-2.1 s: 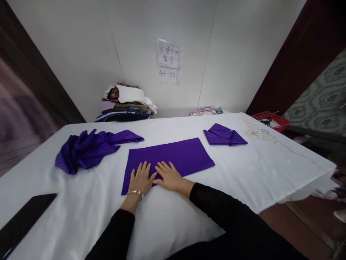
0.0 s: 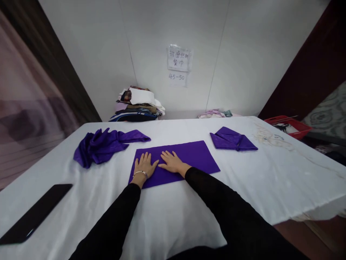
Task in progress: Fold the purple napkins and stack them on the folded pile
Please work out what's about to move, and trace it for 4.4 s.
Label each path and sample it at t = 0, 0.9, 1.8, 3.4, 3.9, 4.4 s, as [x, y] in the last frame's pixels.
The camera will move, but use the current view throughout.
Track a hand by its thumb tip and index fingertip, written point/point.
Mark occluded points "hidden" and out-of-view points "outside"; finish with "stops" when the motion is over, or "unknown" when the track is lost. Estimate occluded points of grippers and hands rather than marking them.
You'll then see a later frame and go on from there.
purple cloth napkin: [176, 162] [176, 162] [176, 162] [171, 167] [167, 183] [170, 187]
left hand: [158, 160]/[150, 154] [157, 160]/[150, 153] [134, 171]/[125, 166] unknown
right hand: [159, 163]/[161, 154] [196, 160]/[198, 152] [201, 160]/[203, 152] [182, 184]/[183, 169] [148, 238]/[147, 201] [151, 237]/[146, 209]

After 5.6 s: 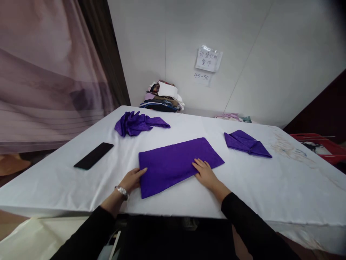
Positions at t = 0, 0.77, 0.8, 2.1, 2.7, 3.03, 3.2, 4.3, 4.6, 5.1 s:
purple cloth napkin: [176, 163] [181, 166] [181, 166] [182, 165] [184, 164] [184, 164] [184, 164] [179, 166] [182, 161] [182, 161]
right hand: [196, 173]/[192, 163] [228, 184]/[219, 177] [227, 183]/[218, 177] [211, 150]/[215, 146] [179, 168]/[181, 157] [218, 164]/[220, 158] unknown

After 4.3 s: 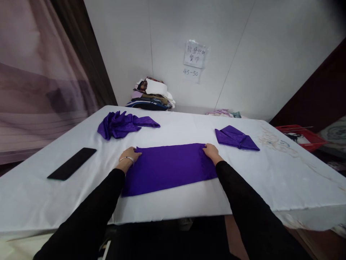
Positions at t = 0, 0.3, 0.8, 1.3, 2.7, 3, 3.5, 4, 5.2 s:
purple cloth napkin: [171, 167] [173, 162] [172, 161] [172, 161] [172, 161] [170, 162] [183, 159] [191, 159] [194, 159]
right hand: [204, 148]/[204, 148] [205, 147]/[204, 147] [172, 161]/[171, 153] [203, 162]/[204, 156] [207, 161]/[208, 156] [207, 160]/[207, 155] [179, 157]/[175, 151] [212, 152]/[199, 154] [205, 150]/[206, 144]

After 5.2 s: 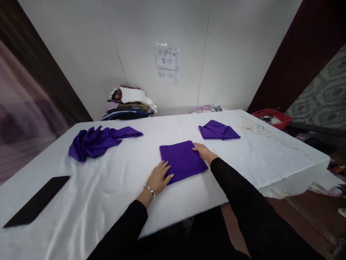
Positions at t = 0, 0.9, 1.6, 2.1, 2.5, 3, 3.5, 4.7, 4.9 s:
left hand: [172, 175]/[171, 166] [182, 184]/[179, 170] [188, 183]/[183, 168] stops
right hand: [192, 149]/[192, 143] [177, 169]/[176, 160] [193, 163]/[192, 155] [159, 171]/[157, 163] [156, 158]/[156, 149] [156, 149]/[158, 143] [160, 154]/[161, 147] [175, 173]/[174, 162] [184, 166]/[185, 156]

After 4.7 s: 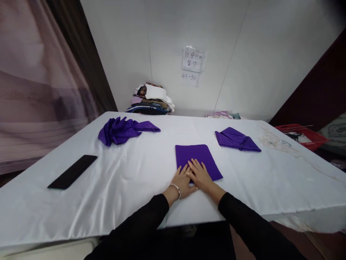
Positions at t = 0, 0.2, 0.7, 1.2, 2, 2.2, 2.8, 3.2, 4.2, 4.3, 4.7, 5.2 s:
purple cloth napkin: [197, 160] [197, 160] [197, 160] [197, 160] [197, 160] [197, 160] [197, 160] [197, 160] [196, 162] [196, 162] [173, 159] [175, 157]
left hand: [199, 187]/[195, 168] [199, 187]/[194, 169] [206, 172]/[201, 162] [186, 174]/[181, 164] [193, 204]/[187, 181] [193, 204]/[188, 182] [193, 205]/[188, 182] [194, 205]/[188, 182] [185, 181]/[188, 179] [184, 181]/[188, 180] [148, 155]/[149, 148] [180, 175]/[180, 172]
right hand: [188, 173]/[188, 162] [197, 169]/[199, 159] [202, 168]/[202, 159] [200, 168]/[202, 158] [200, 168]/[202, 159] [189, 173]/[188, 159] [173, 165]/[172, 154] [171, 152]/[172, 145] [208, 150]/[209, 145] [205, 148]/[206, 143] [207, 157]/[206, 159] [203, 163]/[199, 162]

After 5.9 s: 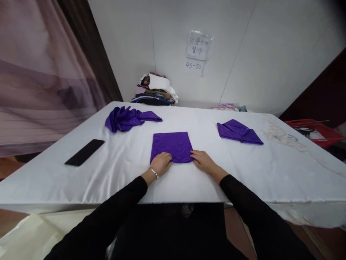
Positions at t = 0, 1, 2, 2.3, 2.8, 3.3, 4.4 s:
purple cloth napkin: [172, 147] [177, 153] [175, 151] [175, 152] stops
left hand: [171, 162]/[174, 160] [178, 170]/[177, 160] [155, 163]/[157, 154] [155, 163]/[157, 156] [154, 168]/[155, 163] [153, 167]/[155, 169] [153, 169]/[152, 173]
right hand: [195, 160]/[188, 157] [189, 158]/[186, 158] [180, 143]/[180, 141] [180, 143]/[180, 139] [179, 144]/[180, 139] [178, 145]/[179, 139] [176, 142]/[177, 139]

